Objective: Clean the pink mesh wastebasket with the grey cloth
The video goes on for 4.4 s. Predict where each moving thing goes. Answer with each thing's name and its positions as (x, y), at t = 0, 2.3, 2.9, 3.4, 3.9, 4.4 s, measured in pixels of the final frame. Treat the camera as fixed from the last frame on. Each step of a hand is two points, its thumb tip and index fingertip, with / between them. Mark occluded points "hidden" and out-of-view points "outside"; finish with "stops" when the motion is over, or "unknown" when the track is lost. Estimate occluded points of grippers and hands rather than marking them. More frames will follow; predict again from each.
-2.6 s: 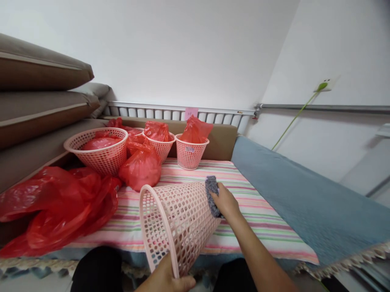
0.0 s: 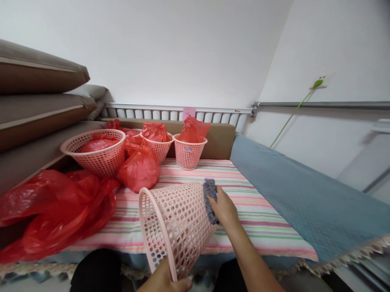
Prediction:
pink mesh wastebasket: (178, 223) (177, 221) (175, 217) (172, 213) stops
grey cloth: (210, 201) (162, 217) (172, 238) (164, 208) (167, 225) (166, 213)
left hand: (192, 286)/(192, 244) (191, 288)/(193, 252) (187, 264)/(191, 239) (188, 269)/(188, 239) (182, 246)/(188, 237) (181, 265)/(187, 236)
right hand: (208, 195)/(211, 188) (160, 209)/(160, 202) (169, 234)/(165, 220) (160, 203)/(162, 195) (167, 218)/(166, 205) (163, 205)/(163, 195)

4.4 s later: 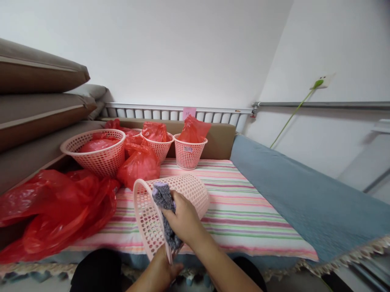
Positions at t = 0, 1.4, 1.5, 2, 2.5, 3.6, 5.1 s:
pink mesh wastebasket: (171, 211) (173, 206) (180, 212) (179, 219) (179, 215) hidden (182, 220)
grey cloth: (167, 213) (172, 222) (176, 223) (166, 199) (172, 232) (173, 216) (166, 208)
left hand: (182, 266)/(187, 236) (186, 237)/(193, 236) (190, 245)/(195, 241) (190, 264)/(191, 236) (182, 253)/(187, 243) unknown
right hand: (163, 206)/(164, 195) (173, 219)/(170, 204) (177, 217)/(175, 202) (164, 191)/(166, 184) (172, 224)/(171, 209) (172, 208)/(173, 198) (163, 198)/(165, 192)

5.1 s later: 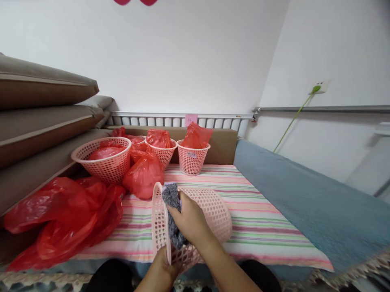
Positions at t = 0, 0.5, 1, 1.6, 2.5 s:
pink mesh wastebasket: (190, 225) (189, 222) (188, 216) (186, 225) (188, 222)
grey cloth: (174, 213) (173, 217) (174, 215) (166, 196) (168, 205)
left hand: (192, 259)/(191, 251) (190, 245)/(191, 241) (189, 251)/(187, 245) (184, 248)/(187, 231) (187, 249)/(187, 239)
right hand: (170, 203)/(172, 197) (170, 206)/(171, 198) (172, 205)/(173, 196) (160, 189)/(165, 185) (164, 198)/(168, 192)

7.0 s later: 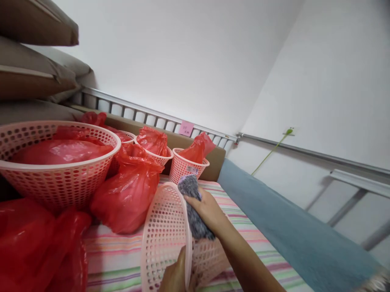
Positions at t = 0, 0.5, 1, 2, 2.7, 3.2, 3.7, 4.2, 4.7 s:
pink mesh wastebasket: (186, 243) (193, 253) (195, 247) (193, 238) (189, 245) (186, 242) (184, 239) (186, 250) (185, 231)
grey cloth: (194, 207) (205, 216) (208, 250) (199, 250) (196, 251) (194, 210) (189, 255) (197, 214) (195, 228)
left hand: (196, 273)/(193, 244) (207, 281)/(204, 248) (212, 283)/(207, 238) (202, 268)/(204, 245) (197, 268)/(204, 244) (188, 272)/(192, 252) (188, 267)/(194, 250) (195, 289)/(201, 279) (187, 276)/(192, 271)
right hand: (184, 198)/(182, 194) (196, 201)/(193, 194) (202, 244)/(200, 226) (195, 243)/(194, 230) (192, 244)/(191, 230) (188, 196)/(187, 190) (182, 240)/(182, 227) (188, 200)/(188, 198) (190, 215)/(191, 205)

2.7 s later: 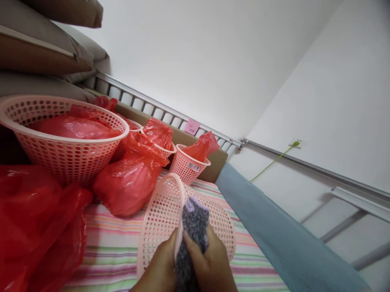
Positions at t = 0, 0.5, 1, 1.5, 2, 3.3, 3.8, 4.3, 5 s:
pink mesh wastebasket: (186, 230) (182, 228) (181, 225) (181, 236) (182, 219) hidden (185, 222) (185, 221) (182, 229)
grey cloth: (192, 235) (194, 200) (185, 238) (197, 204) (193, 216) (202, 226) (196, 204) (181, 247) (195, 226)
left hand: (191, 251)/(200, 231) (181, 254)/(187, 237) (183, 249)/(190, 236) (186, 270)/(192, 263) (179, 258)/(185, 254) unknown
right hand: (190, 228)/(189, 217) (190, 186)/(189, 181) (180, 224)/(180, 213) (190, 189)/(189, 188) (191, 203)/(191, 195) (193, 212)/(194, 207) (190, 191)/(191, 187) (178, 238)/(180, 232) (188, 215)/(188, 211)

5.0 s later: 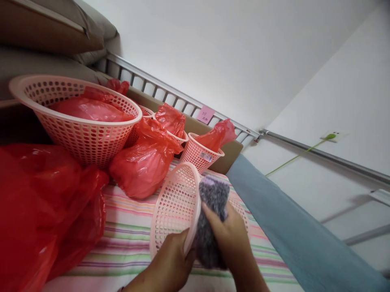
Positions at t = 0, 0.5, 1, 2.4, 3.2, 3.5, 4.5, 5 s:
grey cloth: (212, 217) (211, 194) (203, 231) (212, 212) (211, 192) (207, 230) (201, 228) (209, 199)
left hand: (198, 252)/(209, 251) (192, 246)/(197, 246) (195, 239)/(201, 244) (198, 254)/(205, 257) (201, 254)/(207, 248) (196, 245)/(205, 240) (192, 242)/(200, 245) (194, 247)/(196, 248)
right hand: (204, 205)/(204, 201) (205, 179)/(203, 177) (197, 219)/(197, 214) (205, 199)/(206, 195) (205, 178)/(205, 177) (200, 221)/(202, 215) (197, 217)/(199, 208) (201, 186)/(203, 180)

